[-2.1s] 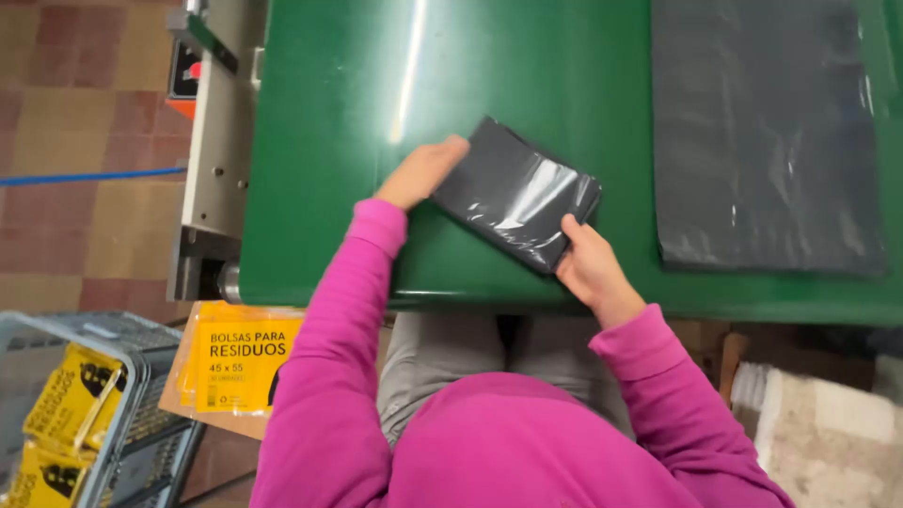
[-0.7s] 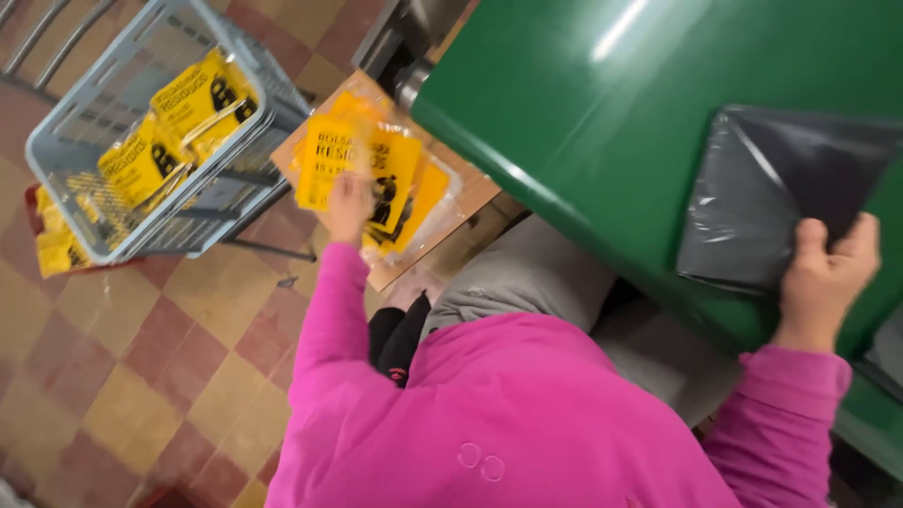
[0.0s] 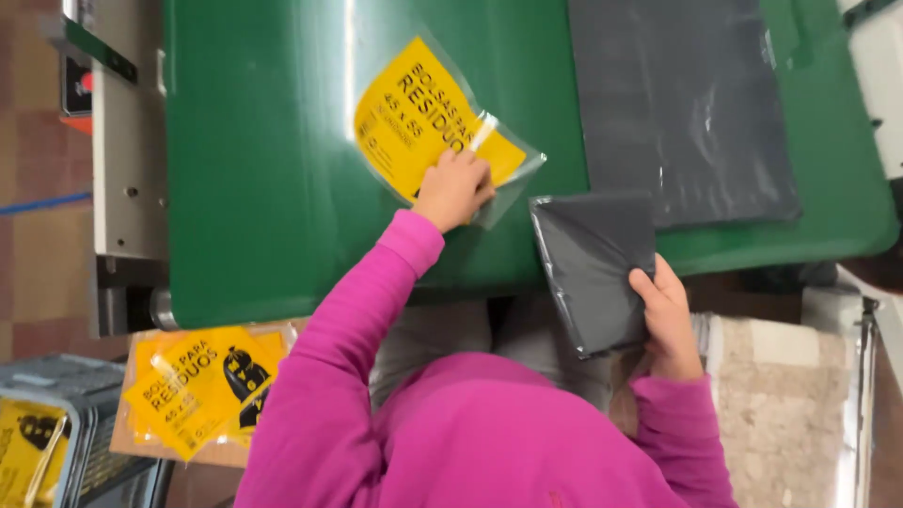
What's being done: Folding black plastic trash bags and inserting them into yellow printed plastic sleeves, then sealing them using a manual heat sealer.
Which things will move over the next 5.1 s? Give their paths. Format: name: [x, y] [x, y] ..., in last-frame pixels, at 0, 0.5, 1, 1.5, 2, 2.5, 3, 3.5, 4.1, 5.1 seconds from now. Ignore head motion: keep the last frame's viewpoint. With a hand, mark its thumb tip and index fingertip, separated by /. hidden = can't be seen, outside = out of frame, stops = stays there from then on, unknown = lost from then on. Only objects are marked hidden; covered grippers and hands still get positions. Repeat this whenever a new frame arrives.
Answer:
folded black trash bag stack: [598, 271] [503, 253] [516, 244] [773, 181] outside outside outside outside hidden hidden
yellow printed plastic sleeve: [437, 130] [439, 133] [462, 119] [614, 173] [844, 477] outside outside outside [783, 413] [792, 421]
white heat sealer arm with black grip: hidden hidden hidden outside outside outside outside outside outside [891, 466]
left hand: [491, 191]/[481, 184] [510, 191]/[504, 171] [497, 215]/[508, 194] [626, 164]/[648, 127] [819, 419]/[848, 426] [845, 401]/[870, 405] outside outside [844, 369]/[845, 361] [852, 369]/[853, 359]
right hand: [633, 272]/[629, 248] [534, 246]/[535, 229] [531, 206]/[539, 176] [859, 242]/outside [872, 506]/outside outside outside outside [861, 471]/[863, 477] outside

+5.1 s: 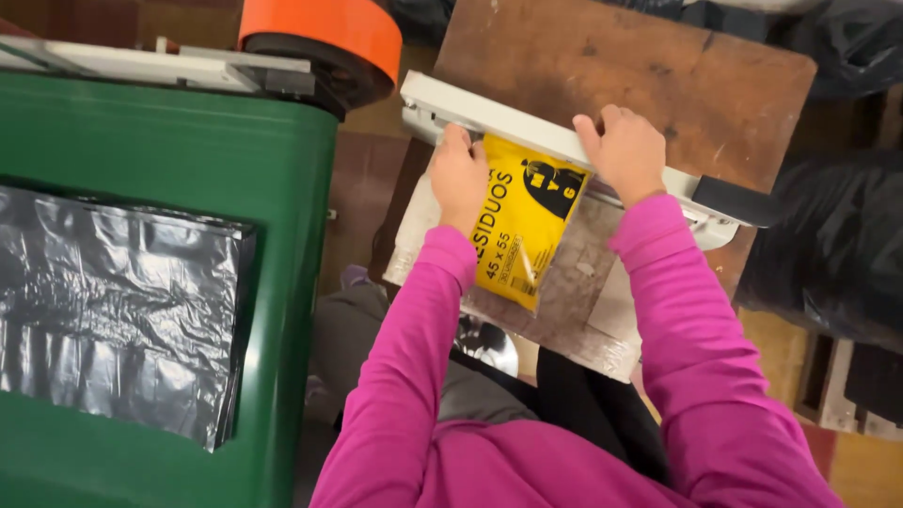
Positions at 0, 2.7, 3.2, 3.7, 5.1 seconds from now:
yellow printed plastic sleeve: [519, 223] [569, 282] stops
folded black trash bag stack: [116, 310] [116, 271] [100, 309] [118, 328] [92, 389]
white heat sealer arm with black grip: [586, 148] hidden hidden [569, 120] [423, 203]
left hand: [478, 143]/[465, 143] outside outside [138, 443]/[107, 435] [186, 485]/outside

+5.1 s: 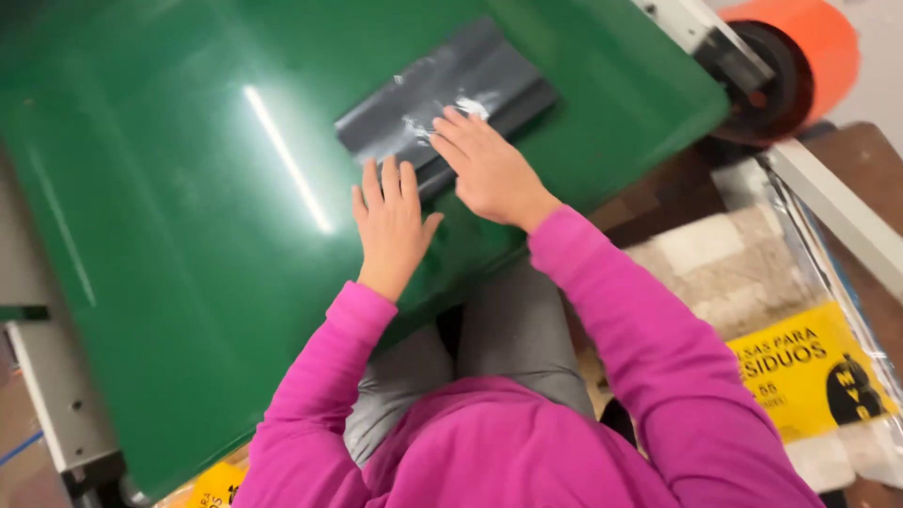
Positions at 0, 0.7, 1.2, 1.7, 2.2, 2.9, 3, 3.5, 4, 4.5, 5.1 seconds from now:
folded black trash bag stack: [444, 110] [470, 160] [474, 150] [458, 176] [447, 194] [421, 233] [468, 253] [471, 256] [422, 273] [408, 227] [514, 122]
yellow printed plastic sleeve: [212, 488] [212, 488] [212, 488] outside outside [183, 246] [298, 176] [340, 161] [350, 157] [313, 160] [485, 239]
left hand: [446, 220]/[416, 170] [426, 136]/[444, 166] [441, 118]/[425, 101] [222, 494]/[220, 501] [242, 493]/[236, 499] [272, 264]/[260, 259] [342, 219]/[335, 214] [399, 213]/[392, 208] [404, 197]/[399, 191] [341, 164]/[350, 129] [442, 217]/[448, 199]
right hand: [465, 174]/[441, 136] [507, 213]/[500, 198] [537, 108]/[550, 47] unknown

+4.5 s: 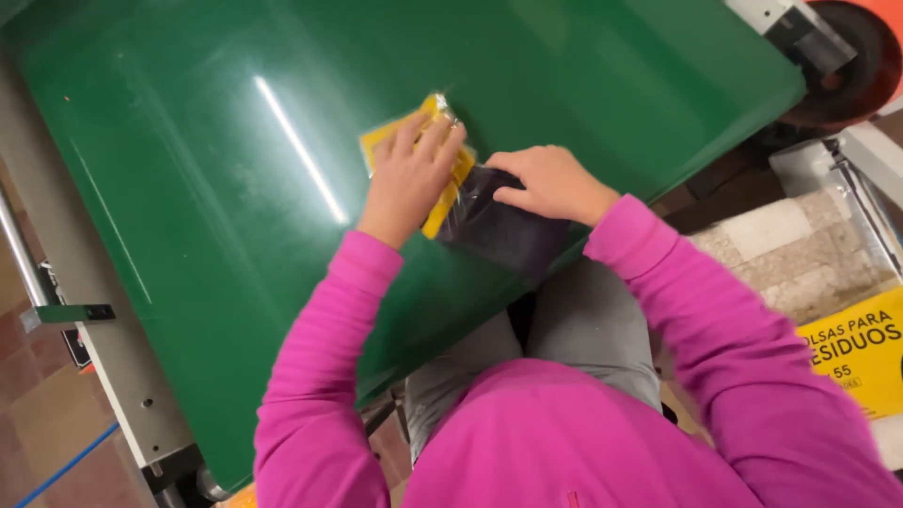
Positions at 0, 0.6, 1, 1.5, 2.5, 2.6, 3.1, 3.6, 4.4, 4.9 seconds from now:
folded black trash bag stack: [501, 223] [663, 117] [821, 298] hidden hidden hidden hidden hidden hidden hidden
yellow printed plastic sleeve: [416, 158] [644, 258] [861, 381] outside [826, 311] [843, 308] [878, 292] [862, 294] [867, 263] [873, 270]
white heat sealer arm with black grip: [878, 158] [878, 158] [878, 158] [878, 158] [878, 158] [878, 158] [878, 158] outside outside outside
left hand: [440, 160]/[455, 125] [563, 213]/[569, 195] [738, 263]/[774, 232] [891, 266]/outside [839, 237]/[822, 235] [841, 232]/[830, 229] [856, 216]/[831, 217] [851, 219]/[827, 215] [898, 310]/outside [887, 321]/[887, 258]
right hand: [497, 196]/[491, 170] [651, 278]/[699, 199] [813, 344]/[888, 324] outside [901, 322]/[892, 323] outside/[894, 317] outside outside outside outside

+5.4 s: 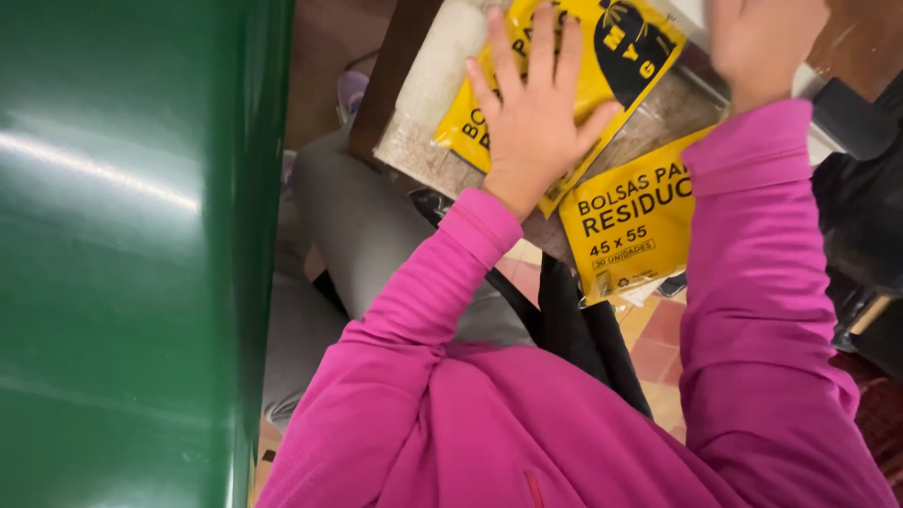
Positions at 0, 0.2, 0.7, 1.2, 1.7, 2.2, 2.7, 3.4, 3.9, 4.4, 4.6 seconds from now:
yellow printed plastic sleeve: [642, 219] [642, 219] [642, 219] [670, 249] [626, 253] [569, 373] outside outside outside hidden hidden
yellow printed plastic sleeve: [564, 92] [579, 90] [584, 105] [586, 134] [688, 235] [567, 380] outside outside outside hidden hidden
folded black trash bag stack: hidden hidden hidden hidden hidden outside outside [106, 443] [5, 457] [17, 486] [28, 491]
white heat sealer arm with black grip: [748, 56] [739, 38] [685, 7] [778, 8] [778, 8] [778, 8] hidden hidden hidden hidden hidden
left hand: [612, 103]/[566, 17] [600, 83]/outside [560, 97]/[506, 36] [544, 85]/[532, 41] [641, 186]/[641, 156] [494, 352]/[458, 305] outside unknown
right hand: outside/[738, 3] outside outside [741, 245]/[747, 237] [707, 249]/[690, 230] [599, 366]/[626, 302] outside outside [187, 491]/[108, 501] [161, 490]/[68, 505] outside/[62, 455]

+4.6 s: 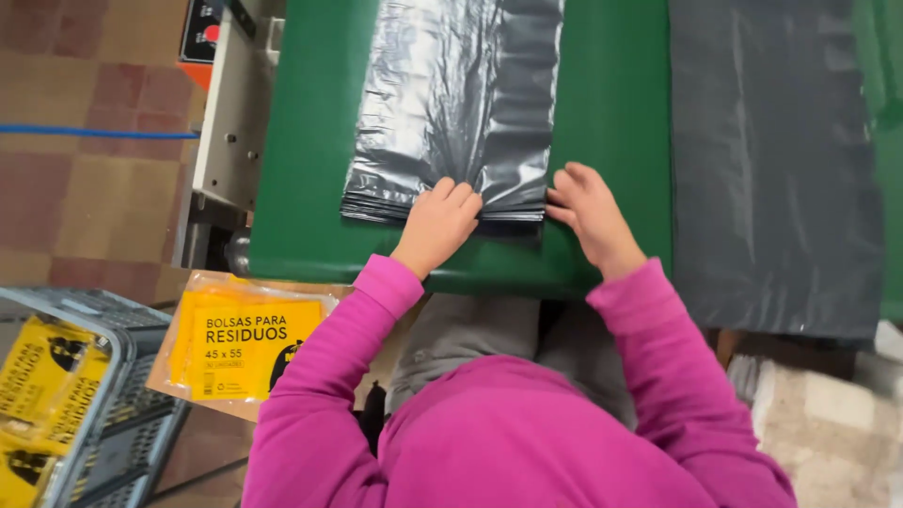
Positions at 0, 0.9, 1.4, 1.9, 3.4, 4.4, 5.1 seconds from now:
folded black trash bag stack: [454, 106] [510, 155] [499, 124] [502, 129] [541, 186] [506, 172] [506, 172]
folded black trash bag stack: [773, 162] [773, 162] [773, 162] [773, 162] [773, 162] [720, 191] [672, 179]
left hand: [475, 222]/[475, 210] [403, 250]/[408, 229] [422, 102]/[416, 97] [425, 103]/[405, 111] [468, 146]/[472, 186] [732, 286]/[774, 276] [676, 96]/[662, 95]
right hand: [558, 180]/[560, 162] [612, 273]/[604, 277] [570, 34]/outside [562, 37]/[571, 16] [530, 246]/[523, 228] [784, 324]/[822, 323] [832, 155]/[857, 160]

